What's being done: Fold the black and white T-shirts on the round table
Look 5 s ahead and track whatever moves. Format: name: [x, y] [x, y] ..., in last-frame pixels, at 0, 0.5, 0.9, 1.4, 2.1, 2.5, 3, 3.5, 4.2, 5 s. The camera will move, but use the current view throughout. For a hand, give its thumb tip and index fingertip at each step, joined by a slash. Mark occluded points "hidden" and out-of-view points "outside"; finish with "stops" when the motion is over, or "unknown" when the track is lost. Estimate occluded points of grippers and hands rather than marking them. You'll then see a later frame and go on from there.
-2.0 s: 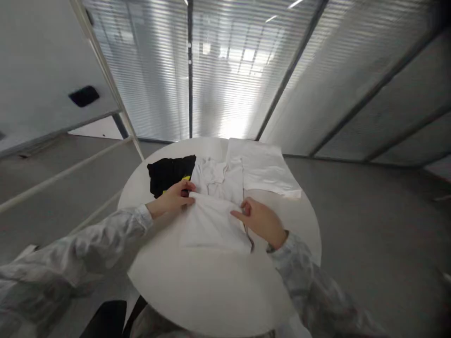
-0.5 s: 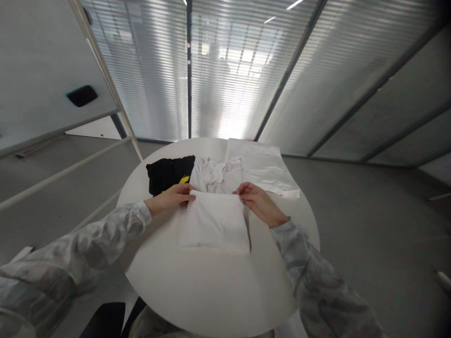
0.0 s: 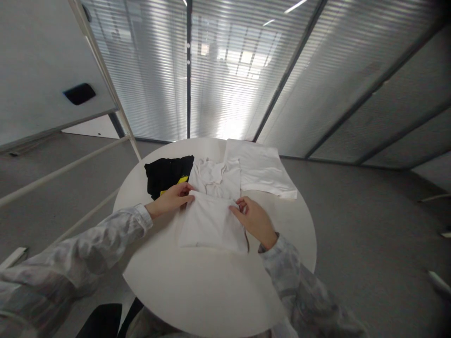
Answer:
white T-shirt: [214, 207] [214, 207] [215, 199] [215, 187] [214, 187] [217, 186] [217, 186] [216, 210] [217, 216] [214, 217]
left hand: [197, 198]/[194, 193] [196, 198]/[193, 195] [202, 172]/[198, 171] [203, 163]/[196, 159] [201, 176]/[193, 169] [191, 187]/[188, 180] [190, 198]/[189, 194] [180, 233]/[184, 232] [219, 207]/[218, 188] [200, 186]/[199, 176]
right hand: [232, 207]/[237, 207] [233, 204]/[239, 199] [238, 184]/[243, 178] [235, 167]/[239, 162] [234, 184]/[241, 179] [243, 195]/[246, 192] [245, 205]/[248, 203] [251, 239]/[251, 238] [225, 206]/[224, 189] [236, 192]/[240, 190]

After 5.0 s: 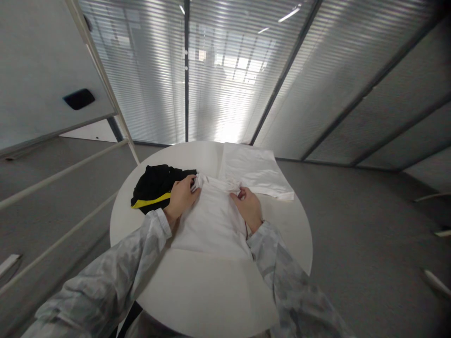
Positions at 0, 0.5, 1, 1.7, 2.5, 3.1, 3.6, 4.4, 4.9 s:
left hand: [198, 189]/[197, 178] [204, 198]/[205, 182] [198, 180]/[197, 183] [201, 187]/[196, 175] [197, 184]/[194, 181] [207, 177]/[204, 177] [195, 173]/[195, 167] [206, 185]/[200, 173] [202, 183]/[200, 170]
right hand: [233, 194]/[237, 192] [231, 196]/[236, 187] [242, 188]/[240, 192] [244, 188]/[243, 191] [245, 187]/[248, 197] [247, 186]/[249, 199] [247, 188]/[251, 185] [239, 192]/[247, 184] [239, 194]/[243, 191]

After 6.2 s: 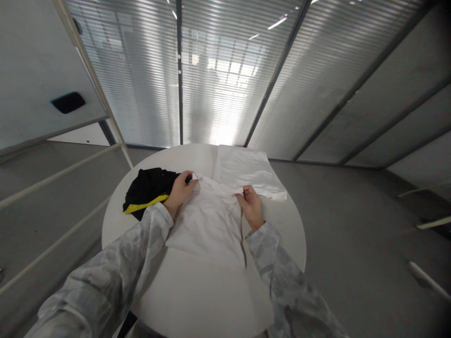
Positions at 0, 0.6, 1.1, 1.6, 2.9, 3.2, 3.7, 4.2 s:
white T-shirt: [209, 221] [209, 221] [209, 222] [209, 222] [224, 222] [262, 127] [249, 171] [255, 175]
left hand: [198, 181]/[197, 177] [202, 187]/[197, 180] [203, 188]/[198, 183] [205, 187]/[197, 174] [208, 177]/[205, 174] [236, 118]/[232, 113] [229, 178]/[232, 176] [235, 193]/[237, 191]
right hand: [237, 194]/[240, 192] [235, 193]/[240, 197] [236, 193]/[241, 189] [234, 192]/[237, 190] [257, 186]/[254, 183] [295, 115]/[297, 114] [273, 184]/[269, 181] [282, 197]/[279, 192]

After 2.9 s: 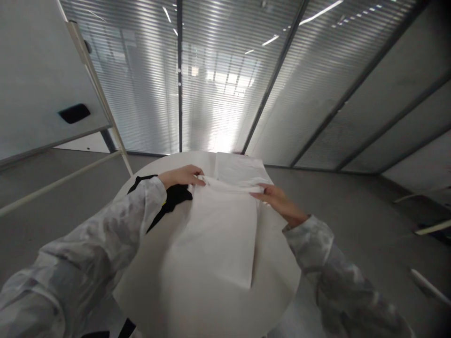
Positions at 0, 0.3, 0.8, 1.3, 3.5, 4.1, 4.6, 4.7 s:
white T-shirt: [221, 227] [256, 137] [246, 177] [251, 181] [247, 180] [249, 182] [245, 182] [244, 181]
left hand: [206, 183]/[203, 181] [231, 128]/[228, 124] [226, 184]/[229, 183] [232, 199]/[234, 197] [230, 192]/[227, 186] [229, 193]/[227, 187] [230, 193]/[228, 193] [230, 193]/[228, 194]
right hand: [252, 192]/[249, 189] [285, 127]/[287, 125] [268, 190]/[265, 187] [278, 203]/[274, 197] unknown

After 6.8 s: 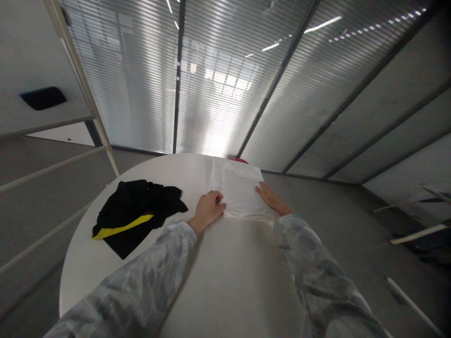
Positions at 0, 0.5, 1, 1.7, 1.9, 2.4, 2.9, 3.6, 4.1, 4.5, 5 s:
white T-shirt: [243, 191] [238, 191] [238, 192] [237, 192] [242, 190] [246, 192] [255, 197] stops
black garment with yellow band: [137, 213] [137, 213] [137, 213] [137, 213] [137, 213] [137, 213] [137, 213] [168, 207] [184, 221] [190, 243] [198, 253]
left hand: [224, 206]/[223, 201] [223, 206]/[223, 201] [223, 206]/[223, 200] [223, 206]/[223, 200] [223, 207]/[223, 200] [223, 204]/[223, 201] [202, 208]/[202, 199] [191, 217]/[196, 212] [185, 203]/[175, 190] [192, 210]/[190, 206] [196, 217]/[199, 210]
right hand: [257, 188]/[259, 184] [237, 175]/[239, 168] [227, 176]/[228, 168] [236, 184]/[236, 175] [253, 190]/[253, 181] [249, 210]/[255, 195] [212, 224]/[209, 209] [221, 218]/[219, 204] [215, 223]/[216, 205] [215, 223]/[215, 206] [218, 224]/[213, 221]

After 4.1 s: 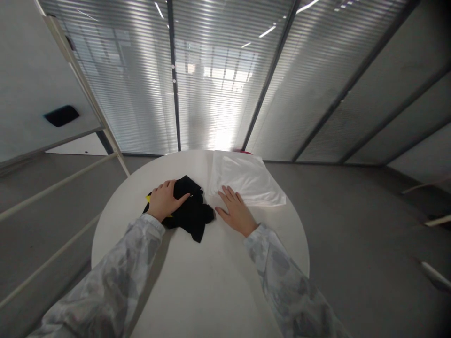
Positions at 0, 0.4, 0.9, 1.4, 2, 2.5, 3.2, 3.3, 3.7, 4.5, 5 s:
black garment with yellow band: [187, 207] [192, 225] [198, 231] [218, 219] [210, 216] [202, 228] [191, 238] [192, 236] [196, 238] [202, 232] [203, 227]
left hand: [188, 193]/[178, 182] [194, 198]/[192, 196] [197, 203]/[199, 197] [194, 215]/[200, 201] [176, 178]/[179, 184] [180, 184]/[178, 178] [192, 201]/[186, 199] [192, 201]/[193, 198] [198, 202]/[204, 196] [180, 190]/[186, 183] [154, 184]/[161, 181]
right hand: [217, 209]/[217, 193] [215, 208]/[214, 193] [219, 208]/[214, 206] [236, 193]/[235, 192] [241, 193]/[237, 191] [218, 212]/[214, 211] [209, 218]/[207, 211] [212, 212]/[210, 205] [210, 213]/[210, 201] [222, 200]/[222, 204] [219, 205]/[219, 205]

